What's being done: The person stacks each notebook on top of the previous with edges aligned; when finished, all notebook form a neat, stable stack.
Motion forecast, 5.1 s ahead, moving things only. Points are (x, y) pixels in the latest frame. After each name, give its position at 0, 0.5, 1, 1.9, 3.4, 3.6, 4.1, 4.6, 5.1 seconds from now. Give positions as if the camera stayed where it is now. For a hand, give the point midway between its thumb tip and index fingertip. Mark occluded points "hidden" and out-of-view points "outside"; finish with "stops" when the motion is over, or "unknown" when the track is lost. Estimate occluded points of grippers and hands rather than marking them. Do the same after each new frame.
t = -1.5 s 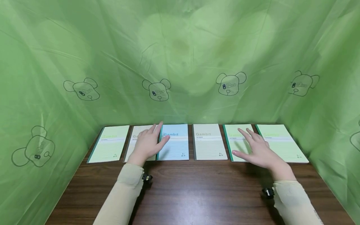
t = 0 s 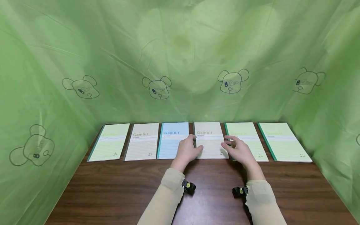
beige Gambit notebook: (210, 140) (211, 139) (212, 138) (197, 131) (173, 139) stops
left hand: (198, 142) (195, 139) (196, 139) (181, 134) (158, 144) (158, 144) (158, 144) (169, 133) (199, 134)
right hand: (223, 140) (222, 141) (225, 142) (210, 137) (186, 144) (186, 144) (187, 146) (196, 140) (235, 130)

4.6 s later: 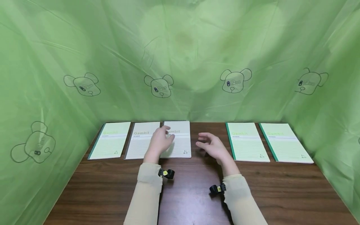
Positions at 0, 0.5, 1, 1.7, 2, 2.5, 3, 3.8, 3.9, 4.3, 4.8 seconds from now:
light green Gambit notebook: (247, 141) (247, 141) (247, 141) (247, 141) (247, 141) (245, 141) (242, 142) (239, 141) (239, 140) (225, 135) (192, 130)
left hand: (171, 132) (201, 134) (228, 141) (234, 145) (235, 146) (231, 144) (227, 142) (225, 142) (224, 141) (210, 141) (176, 138)
right hand: (198, 139) (237, 130) (267, 137) (268, 144) (267, 144) (263, 145) (259, 146) (256, 144) (255, 143) (241, 140) (207, 136)

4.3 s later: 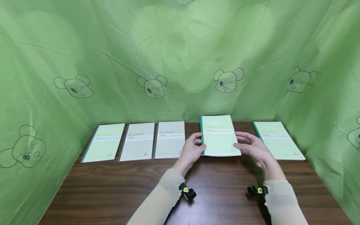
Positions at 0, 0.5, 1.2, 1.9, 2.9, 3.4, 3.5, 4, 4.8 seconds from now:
light green Gambit notebook: (219, 135) (186, 131) (167, 133) (166, 137) (169, 138) stops
left hand: (204, 140) (171, 138) (150, 139) (150, 143) (154, 145) (154, 145) (154, 146) (156, 136) (220, 131)
right hand: (235, 139) (201, 136) (181, 138) (180, 141) (183, 144) (182, 145) (182, 145) (188, 141) (260, 136)

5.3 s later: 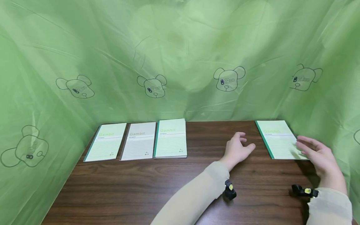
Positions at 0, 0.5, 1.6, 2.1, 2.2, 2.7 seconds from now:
light green Gambit notebook: (280, 139) (279, 139) (270, 142) (270, 141) (269, 141) (253, 132)
left hand: (250, 139) (269, 146) (258, 150) (254, 149) (254, 148) (236, 143)
right hand: (297, 141) (294, 144) (285, 147) (285, 149) (284, 149) (268, 140)

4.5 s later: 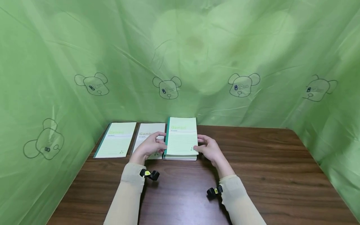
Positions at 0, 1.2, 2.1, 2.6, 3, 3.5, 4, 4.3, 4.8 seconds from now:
left hand: (165, 141) (165, 144) (157, 138) (136, 134) (133, 139) (134, 140) (131, 141) (130, 139) (128, 136)
right hand: (194, 142) (193, 145) (188, 140) (162, 141) (161, 141) (158, 152) (156, 146) (156, 145) (155, 141)

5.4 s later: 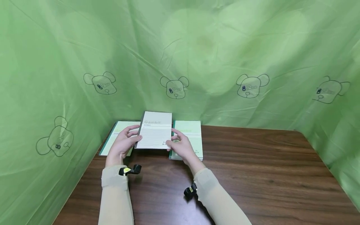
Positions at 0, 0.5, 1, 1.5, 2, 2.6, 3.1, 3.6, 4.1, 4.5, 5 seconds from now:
beige Gambit notebook: (154, 130) (167, 129) (181, 129) (186, 130) (187, 136) stops
left hand: (138, 131) (150, 130) (163, 132) (169, 134) (171, 139) (171, 142) (171, 143) (171, 143) (160, 137) (147, 131) (117, 134)
right hand: (167, 135) (180, 135) (194, 135) (198, 137) (200, 141) (200, 145) (199, 145) (200, 145) (197, 142) (177, 144) (155, 150)

